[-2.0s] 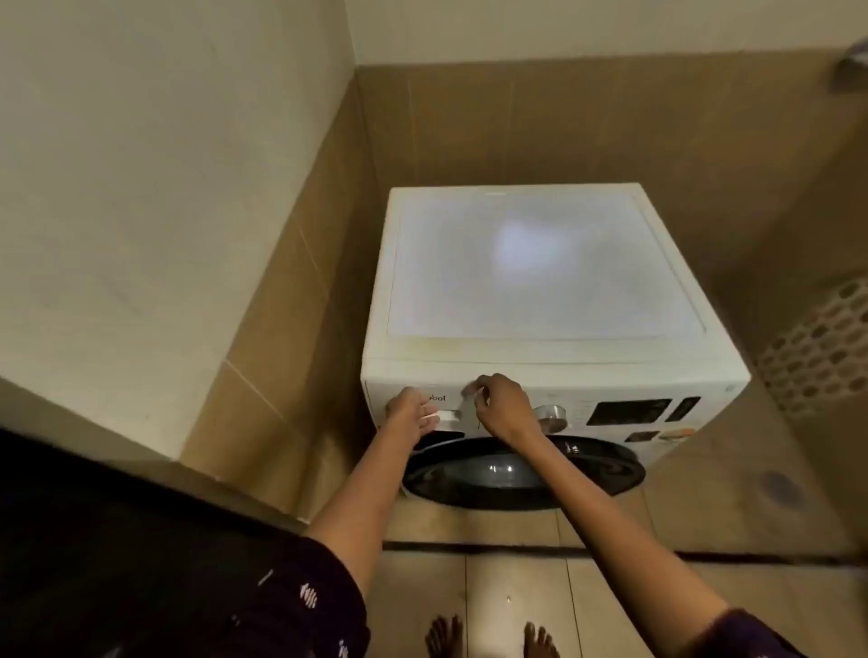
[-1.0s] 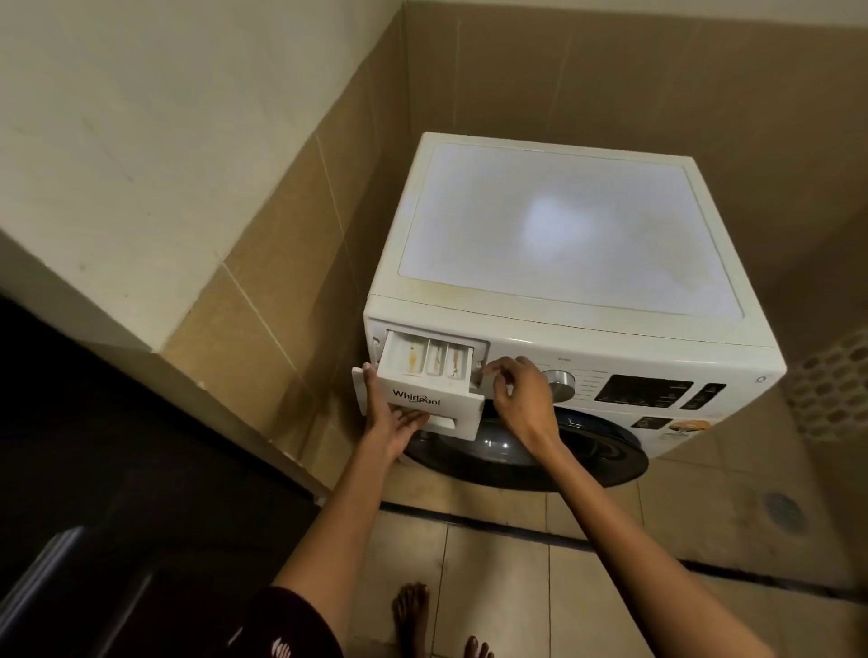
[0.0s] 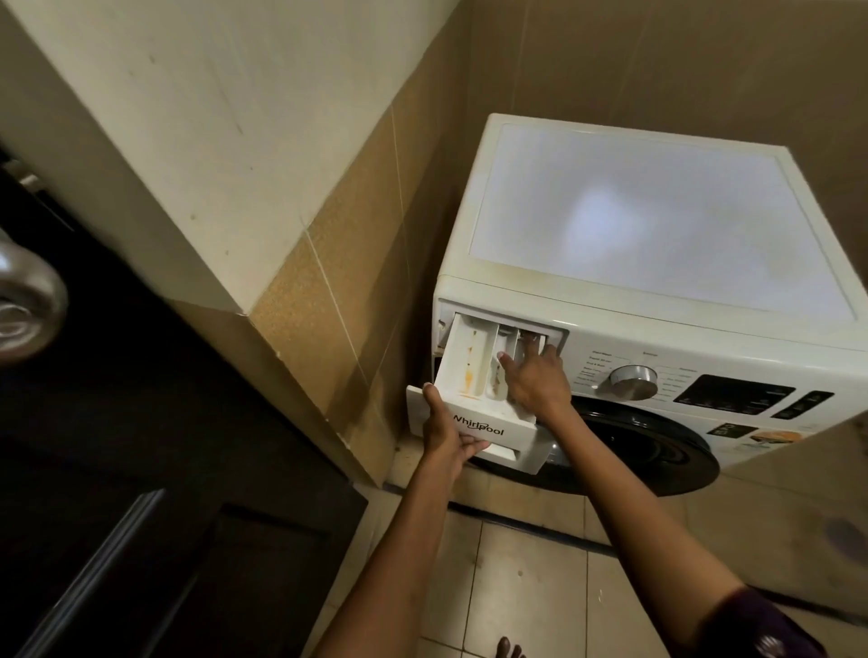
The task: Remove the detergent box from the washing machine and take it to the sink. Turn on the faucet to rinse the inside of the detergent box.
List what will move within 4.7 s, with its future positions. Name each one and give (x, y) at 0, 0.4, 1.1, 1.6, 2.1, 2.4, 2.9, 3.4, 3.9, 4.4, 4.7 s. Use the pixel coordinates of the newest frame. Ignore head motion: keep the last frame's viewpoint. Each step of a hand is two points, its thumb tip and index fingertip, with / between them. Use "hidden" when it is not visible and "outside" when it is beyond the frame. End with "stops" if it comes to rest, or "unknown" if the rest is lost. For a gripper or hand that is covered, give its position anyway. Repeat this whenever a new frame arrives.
white plastic detergent drawer: (481, 387) (485, 388) (448, 443) (595, 433) outside outside hidden hidden outside outside outside
left hand: (434, 385)/(460, 409) (439, 385)/(464, 409) (379, 449)/(399, 471) (489, 376)/(511, 430) outside outside unknown
right hand: (503, 352)/(523, 338) (515, 357)/(523, 348) (469, 434)/(509, 403) (713, 362)/(752, 332) outside outside unknown

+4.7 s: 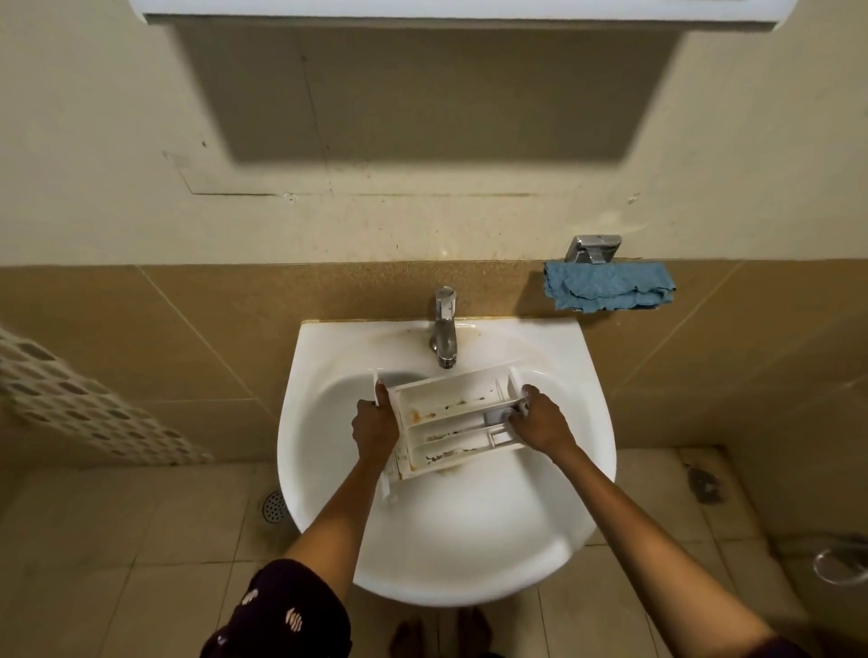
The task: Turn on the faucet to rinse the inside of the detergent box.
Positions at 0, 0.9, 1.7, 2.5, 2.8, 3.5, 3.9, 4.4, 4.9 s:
left hand: (378, 381)/(383, 411) (378, 380)/(380, 407) (378, 381)/(379, 406) (377, 381)/(378, 405) (379, 380)/(382, 405) (380, 382)/(381, 405) (385, 381)/(384, 404) (389, 383)/(385, 404) (397, 383)/(392, 402)
right hand: (510, 411)/(523, 400) (429, 315)/(456, 319) (456, 308)/(467, 311) (467, 297)/(454, 325) (446, 379)/(433, 369) (473, 398)/(470, 390) (478, 406)/(476, 395) (481, 404)/(477, 398) (476, 403)/(463, 409)

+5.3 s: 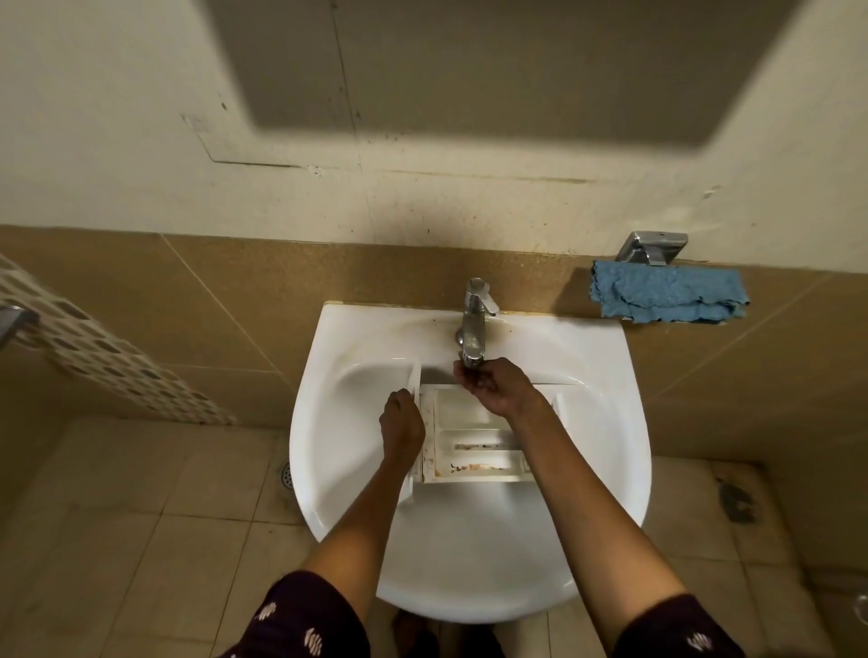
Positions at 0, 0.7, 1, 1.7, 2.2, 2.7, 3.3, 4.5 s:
left hand: (398, 395)/(416, 408) (405, 395)/(420, 409) (406, 392)/(416, 408) (408, 393)/(422, 414) (406, 393)/(422, 411) (407, 393)/(418, 409) (421, 376)/(422, 401) (428, 378)/(419, 398)
right hand: (472, 373)/(460, 363) (428, 422)/(442, 418) (432, 448)/(442, 441) (478, 378)/(467, 374) (450, 430)/(451, 425) (446, 475)/(446, 441) (451, 469)/(461, 450) (468, 466)/(469, 467)

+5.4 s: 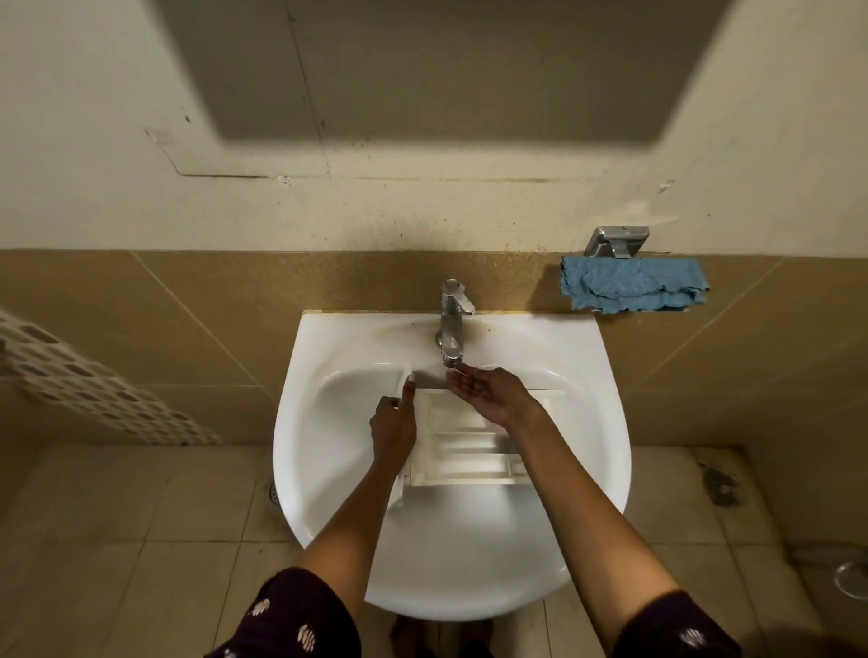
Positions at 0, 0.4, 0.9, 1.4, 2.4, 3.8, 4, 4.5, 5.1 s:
left hand: (408, 378)/(406, 403) (409, 379)/(403, 401) (407, 379)/(400, 401) (406, 380)/(405, 405) (388, 401)/(404, 408) stops
right hand: (469, 378)/(450, 374) (455, 395)/(436, 398) (483, 441)/(487, 434) (485, 436)/(483, 444) (450, 381)/(434, 379) (426, 485)/(425, 466) (411, 481)/(419, 456) (457, 389)/(445, 385) (452, 383)/(445, 373)

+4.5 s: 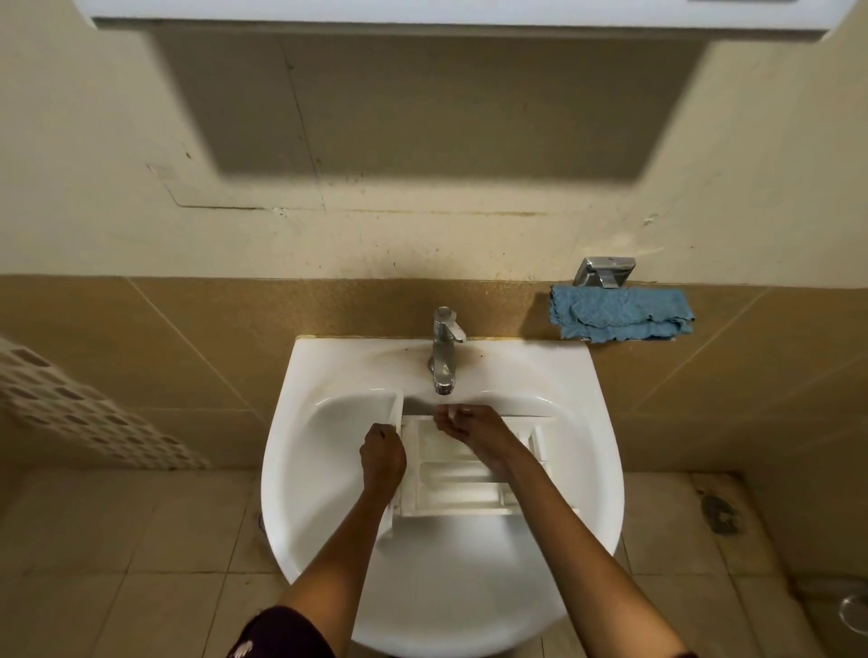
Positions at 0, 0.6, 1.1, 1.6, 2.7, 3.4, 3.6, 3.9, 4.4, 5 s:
white plastic detergent drawer: (469, 468) (469, 467) (471, 466) (470, 466) (471, 469) (472, 467) (473, 468) (472, 467) (473, 469) (441, 470)
left hand: (381, 431)/(395, 437) (381, 431)/(395, 439) (380, 431)/(392, 434) (380, 430)/(392, 435) (383, 431)/(396, 438) (382, 429)/(395, 438) (383, 429)/(394, 437) (382, 428)/(393, 436) (384, 427)/(397, 440) (387, 403)/(368, 419)
right hand: (449, 417)/(437, 412) (444, 410)/(437, 400) (538, 457)/(533, 463) (525, 467)/(535, 445) (446, 400)/(435, 393) (514, 428)/(514, 421) (544, 457)/(535, 466) (536, 468)/(541, 455) (528, 449)/(514, 443) (442, 440)/(432, 447)

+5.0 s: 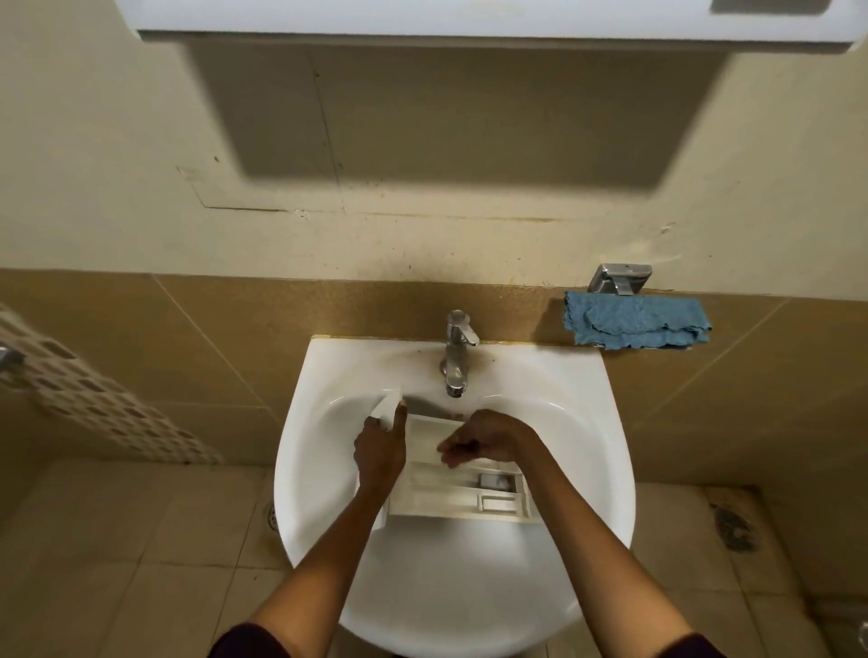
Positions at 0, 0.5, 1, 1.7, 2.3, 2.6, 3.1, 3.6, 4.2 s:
left hand: (400, 404)/(381, 419) (397, 405)/(379, 421) (401, 412)/(378, 411) (408, 427)/(377, 411) (392, 403)/(391, 414) (388, 379)/(369, 386) (380, 388)/(371, 384) stops
right hand: (453, 443)/(443, 449) (470, 427)/(462, 431) (464, 418)/(448, 410) (481, 425)/(463, 409) (492, 433)/(461, 431) (464, 400)/(450, 395) (469, 410)/(479, 401) (415, 444)/(418, 438) (536, 445)/(525, 443)

